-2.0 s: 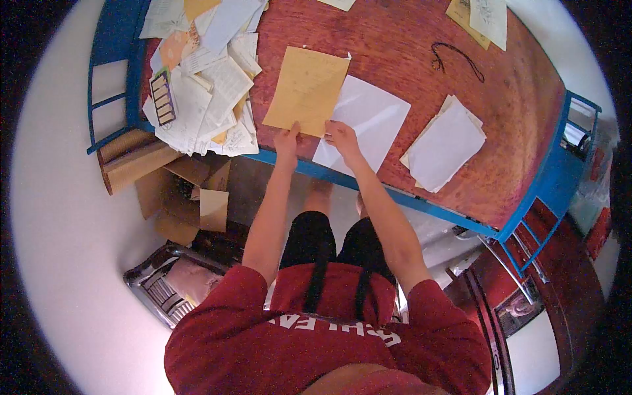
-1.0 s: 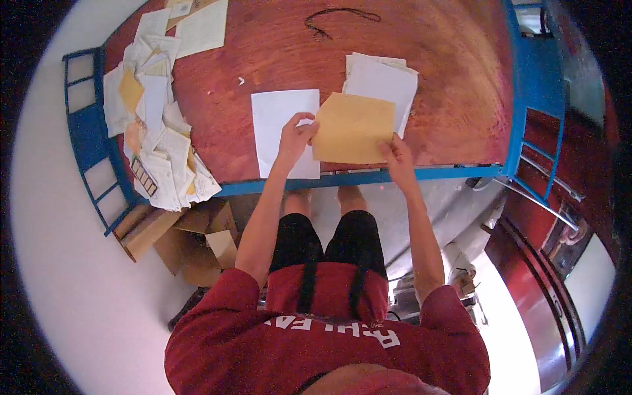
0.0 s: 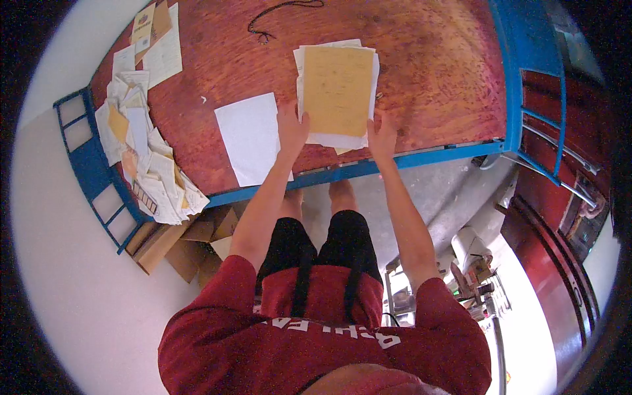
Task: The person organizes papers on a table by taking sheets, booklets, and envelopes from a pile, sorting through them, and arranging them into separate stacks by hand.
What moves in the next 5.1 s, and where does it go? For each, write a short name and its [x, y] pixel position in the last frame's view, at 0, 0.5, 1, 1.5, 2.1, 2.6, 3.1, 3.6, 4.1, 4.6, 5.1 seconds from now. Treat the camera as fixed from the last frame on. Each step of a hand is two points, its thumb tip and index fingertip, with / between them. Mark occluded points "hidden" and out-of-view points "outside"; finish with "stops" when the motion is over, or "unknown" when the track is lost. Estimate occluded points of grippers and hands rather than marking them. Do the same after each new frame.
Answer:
tan paper booklet: [338, 91] [337, 89] [352, 83] [352, 83] [352, 83] [352, 83] [352, 83] [352, 83] [352, 83] hidden hidden
cream densely printed sheet: [164, 174] [164, 174] [164, 174] [164, 174] [167, 170] [162, 164] [229, 126] [315, 101] [343, 93] stops
left hand: [304, 110]/[294, 99] [312, 116]/[307, 109] [273, 157]/[270, 147] [197, 197]/[200, 193] [181, 198]/[188, 195] [171, 189]/[181, 182] [226, 152]/[231, 156] [289, 125]/[286, 130] [308, 115]/[303, 111] [313, 124]/[308, 116] [314, 135]/[314, 120]
right hand: [368, 122]/[376, 112] [358, 119]/[365, 104] [305, 137]/[304, 128] [208, 175]/[209, 169] [181, 161]/[183, 158] [188, 155]/[190, 154] [275, 145]/[278, 146] [353, 146]/[355, 147] [376, 127]/[389, 120] [371, 123]/[379, 110] [342, 133]/[348, 117]

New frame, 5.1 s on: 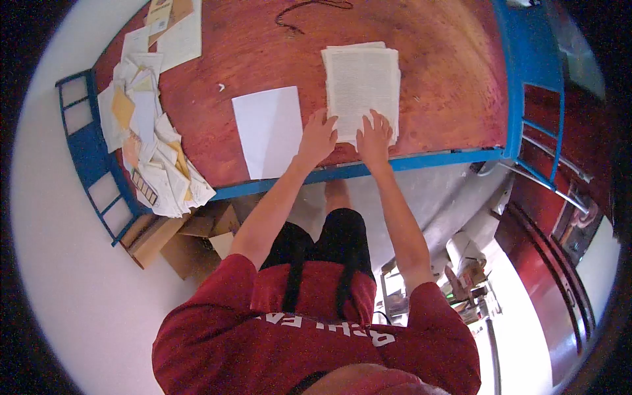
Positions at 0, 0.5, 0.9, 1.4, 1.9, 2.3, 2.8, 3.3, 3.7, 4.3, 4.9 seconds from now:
printed booklet with gray-banded cover: [166, 161] [166, 161] [166, 161] [170, 178] [175, 164] [204, 138] [213, 139] [188, 155] [196, 152] [225, 143] [245, 145]
left hand: [334, 131]/[336, 117] [237, 176]/[237, 170] [187, 195]/[187, 190] [182, 199]/[190, 196] [186, 190]/[196, 193] [192, 164]/[197, 160] [194, 174]/[199, 172] [193, 182]/[187, 172] [229, 190]/[225, 177] [227, 163]/[222, 156] [229, 155]/[240, 153]
right hand: [360, 132]/[367, 117] [253, 155]/[253, 149] [200, 174]/[202, 171] [188, 173]/[191, 172] [207, 168]/[210, 169] [266, 148]/[266, 149] [243, 144]/[246, 130] [226, 146]/[231, 136] [246, 159]/[254, 149] [279, 157]/[286, 151] [286, 158]/[287, 154]

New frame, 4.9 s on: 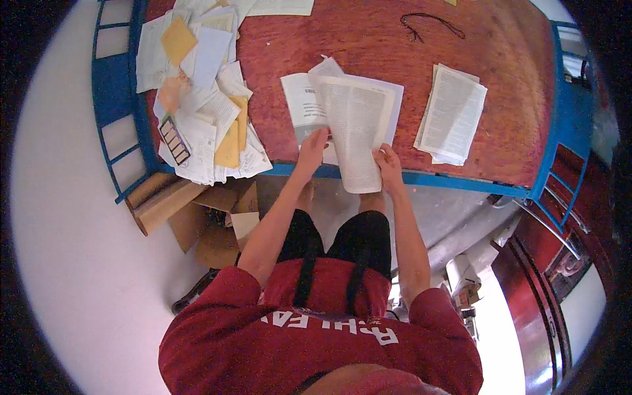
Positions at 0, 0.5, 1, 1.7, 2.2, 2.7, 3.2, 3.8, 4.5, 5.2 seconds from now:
printed booklet with gray-banded cover: [349, 126] [406, 146] [457, 145] [460, 118] [458, 118] [461, 122] [424, 129] [366, 125] [371, 124] [371, 124]
left hand: [324, 131]/[329, 132] [372, 124]/[388, 129] [450, 138]/[441, 138] [433, 123]/[428, 106] [432, 132]/[437, 116] [440, 128]/[432, 121] [393, 134]/[388, 128] [334, 129]/[320, 124] [421, 143]/[419, 137] [426, 136]/[418, 130]
right hand: [374, 152]/[373, 148] [417, 167]/[416, 162] [455, 164]/[461, 157] [467, 143]/[474, 133] [448, 139]/[452, 124] [443, 141]/[456, 126] [439, 148]/[449, 137] [390, 143]/[394, 142] [456, 149]/[465, 144] [456, 153]/[461, 150]

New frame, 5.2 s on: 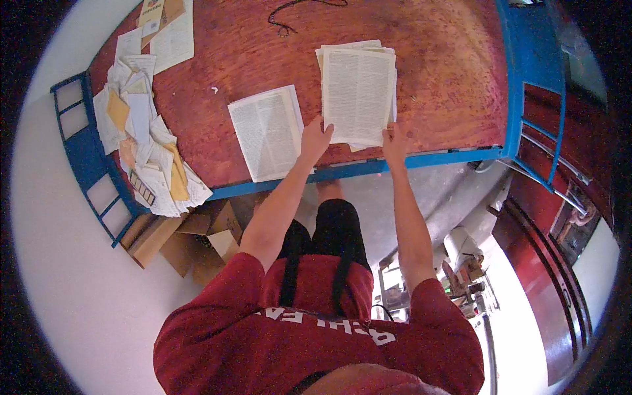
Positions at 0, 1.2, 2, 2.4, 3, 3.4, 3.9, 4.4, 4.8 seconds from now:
cream densely printed sheet: [357, 96] [285, 128] [274, 128] stops
plain yellow notebook: [178, 183] [178, 183] [180, 184] [181, 184] [179, 190] [205, 162] [206, 146] stops
yellow notebook with red lettering: [178, 161] [178, 161] [178, 161] [178, 161] [178, 161] [178, 161] [178, 161] [176, 168] [173, 175]
left hand: [332, 126]/[323, 123] [234, 171]/[232, 168] [185, 194]/[192, 190] [185, 195]/[192, 193] [191, 200]/[200, 197] [222, 188]/[231, 186] [206, 182]/[208, 179] [184, 182]/[190, 181] [187, 189]/[192, 189]
right hand: [382, 131]/[390, 125] [290, 149]/[302, 150] [188, 159]/[191, 151] [184, 165]/[190, 159] [195, 178]/[198, 177] [235, 174]/[238, 172] [230, 182]/[233, 181] [188, 165]/[191, 167] [188, 180]/[195, 177]

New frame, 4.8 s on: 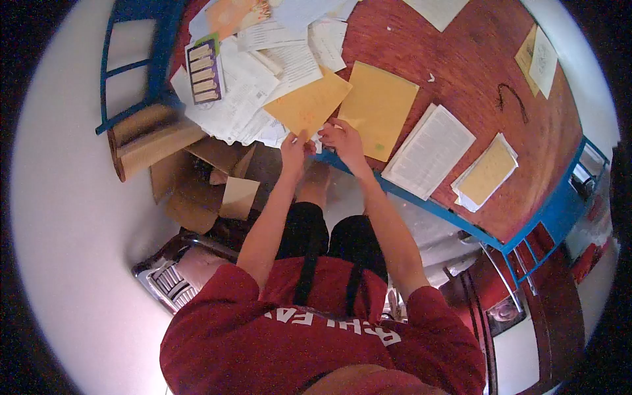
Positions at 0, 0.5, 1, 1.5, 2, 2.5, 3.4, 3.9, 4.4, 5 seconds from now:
plain yellow notebook: [379, 110] [379, 110] [379, 110] [390, 73] [394, 74] hidden hidden hidden hidden hidden
yellow notebook with red lettering: [309, 104] [385, 127] [377, 121] [376, 117] [375, 119] [384, 116] [378, 112] stops
large folded printed worksheet: [297, 67] [297, 67] [297, 67] [297, 67] [297, 67] [297, 67] [302, 64] [308, 82] [374, 114] [427, 149]
left hand: [306, 131]/[307, 134] [378, 164]/[379, 168] [349, 154]/[344, 157] [339, 128]/[332, 114] [345, 125]/[344, 119] [351, 128]/[345, 119] [271, 116]/[278, 113] [269, 117]/[284, 117] [336, 143]/[334, 132] [402, 168]/[401, 160]
right hand: [328, 127]/[326, 124] [395, 145]/[392, 142] [385, 159]/[384, 158] [396, 154]/[400, 146] [392, 157]/[397, 147] [391, 142]/[396, 145] [317, 70]/[326, 63] [341, 104]/[344, 102] [399, 169]/[402, 167] [429, 200]/[429, 199]

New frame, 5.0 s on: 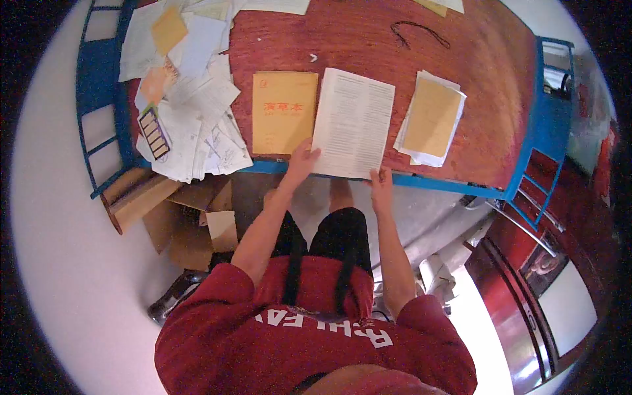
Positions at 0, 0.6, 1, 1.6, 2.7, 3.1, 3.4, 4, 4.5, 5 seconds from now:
large folded printed worksheet: [353, 123] [353, 122] [371, 116] stops
small printed worksheet: [212, 91] [212, 91] [212, 91] [206, 101] [322, 122] [346, 128] [346, 130] [394, 134] [421, 124] [417, 121]
left hand: [319, 149]/[318, 141] [305, 155]/[300, 147] [244, 154]/[248, 151] [199, 140]/[207, 138] [307, 119]/[306, 115] [329, 133]/[327, 130] [329, 132]/[327, 129] [376, 138]/[371, 138] [392, 130]/[389, 119] [341, 144]/[341, 141]
right hand: [375, 171]/[376, 170] [370, 158]/[372, 158] [272, 123]/[273, 120] [226, 100]/[232, 101] [342, 159]/[342, 159] [354, 167]/[357, 165] [360, 166]/[364, 164] [404, 169]/[405, 168] [417, 164]/[425, 163] [406, 163]/[413, 161]

